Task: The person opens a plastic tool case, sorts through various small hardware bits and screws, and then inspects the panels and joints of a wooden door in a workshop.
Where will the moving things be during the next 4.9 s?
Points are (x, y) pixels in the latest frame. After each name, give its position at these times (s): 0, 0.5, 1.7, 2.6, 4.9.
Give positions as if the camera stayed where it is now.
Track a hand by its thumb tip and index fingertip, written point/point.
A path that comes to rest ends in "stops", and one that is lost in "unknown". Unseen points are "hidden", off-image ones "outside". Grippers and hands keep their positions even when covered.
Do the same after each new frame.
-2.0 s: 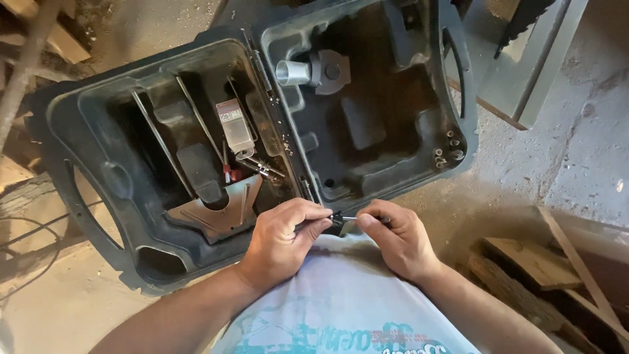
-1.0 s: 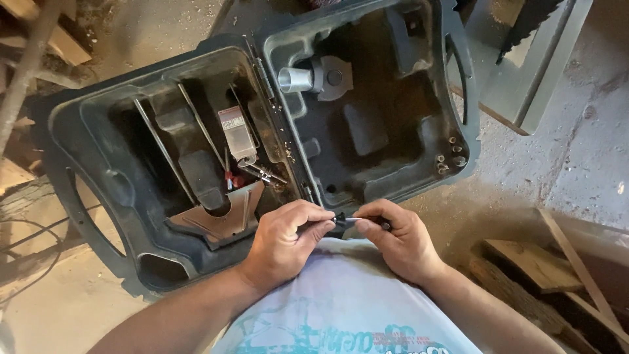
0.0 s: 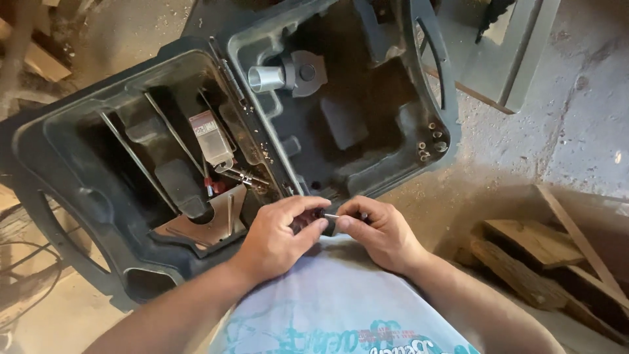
black router bit with silver shank: (324, 215) hidden (314, 177) (314, 177) hidden
left hand: (325, 222)/(327, 202) (320, 168)/(327, 164) (326, 226)/(326, 240) (325, 230)/(329, 237) unknown
right hand: (338, 217)/(336, 219) (358, 211)/(351, 204) (337, 241)/(333, 200) (348, 226)/(343, 224) unknown

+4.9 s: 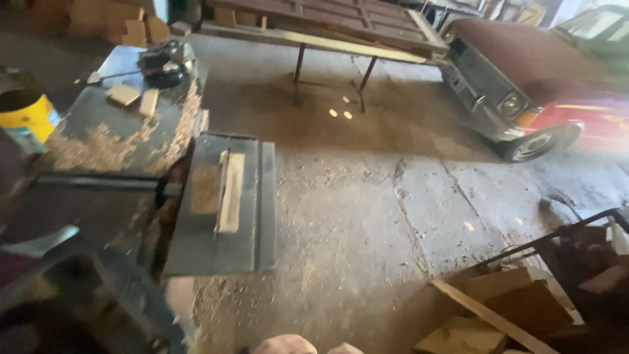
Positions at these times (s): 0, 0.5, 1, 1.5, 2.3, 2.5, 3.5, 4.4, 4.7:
small dark router bit: hidden hidden hidden hidden (389, 54) (393, 42) (381, 1) (377, 15) (375, 17)

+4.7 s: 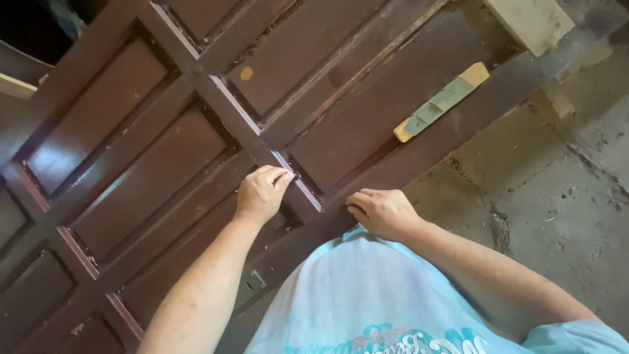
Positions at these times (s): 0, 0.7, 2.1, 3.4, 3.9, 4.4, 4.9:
right hand: (352, 209)/(353, 207) (353, 207)/(355, 205) (354, 212)/(355, 208) (353, 209)/(355, 208) (338, 201)/(337, 193) (303, 187)/(303, 177) (303, 184)/(298, 176)

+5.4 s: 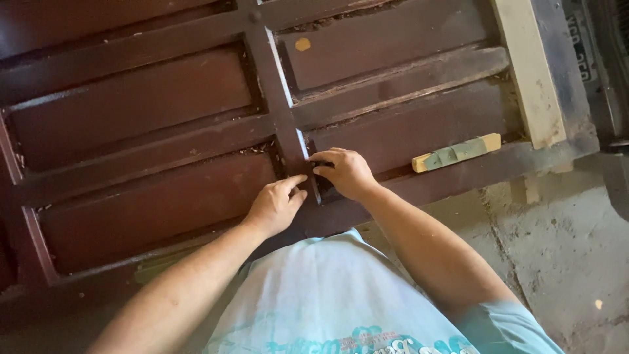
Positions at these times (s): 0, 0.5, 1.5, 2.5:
left hand: (303, 192)/(306, 178) (302, 196)/(307, 179) (300, 195)/(306, 179) (315, 168)/(315, 163)

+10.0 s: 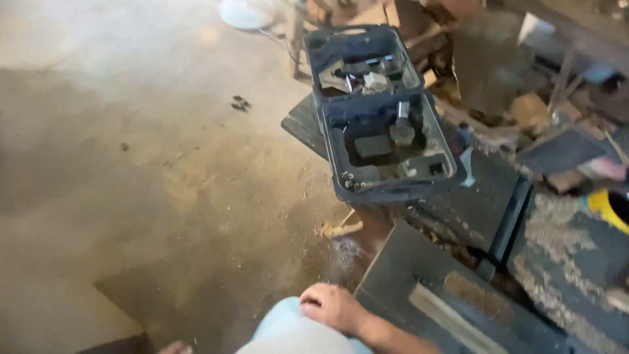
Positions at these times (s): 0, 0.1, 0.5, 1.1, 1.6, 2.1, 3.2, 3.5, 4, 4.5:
small dark router bit: hidden (176, 313) (191, 253) (209, 180) (233, 101) hidden (268, 69) (269, 68) (275, 68) (273, 65)
small clear plastic box with red label: (374, 82) (374, 82) (374, 82) (374, 82) (374, 82) (374, 82) (378, 67) (333, 60) (368, 98) hidden
right hand: (304, 308)/(301, 305) (296, 289)/(294, 291) (287, 191)/(284, 196) (316, 114)/(311, 119) (305, 82)/(305, 88) (345, 60)/(361, 47) (375, 37)/(390, 37) (334, 38)/(341, 38) (380, 64)/(383, 79) (379, 67)/(390, 61)

